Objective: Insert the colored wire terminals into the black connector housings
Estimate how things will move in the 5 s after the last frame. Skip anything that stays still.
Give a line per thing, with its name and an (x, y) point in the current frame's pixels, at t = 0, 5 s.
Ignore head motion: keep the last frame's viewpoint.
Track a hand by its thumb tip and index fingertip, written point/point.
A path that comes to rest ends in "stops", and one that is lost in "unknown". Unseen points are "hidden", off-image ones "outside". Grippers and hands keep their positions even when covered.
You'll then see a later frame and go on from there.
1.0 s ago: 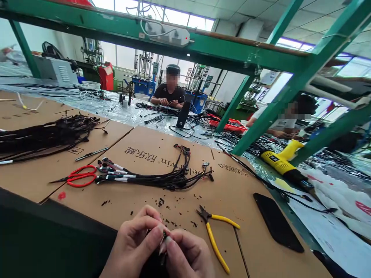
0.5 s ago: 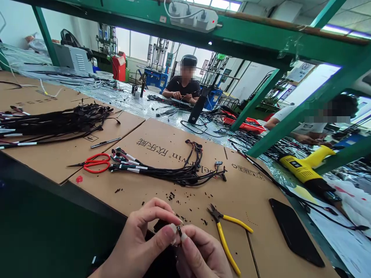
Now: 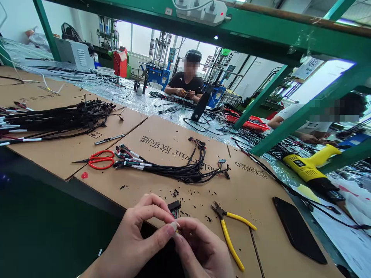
black cable harness with colored wires and connector: (176, 229) (174, 244)
left hand: (172, 224)/(176, 231) (178, 230)/(177, 238)

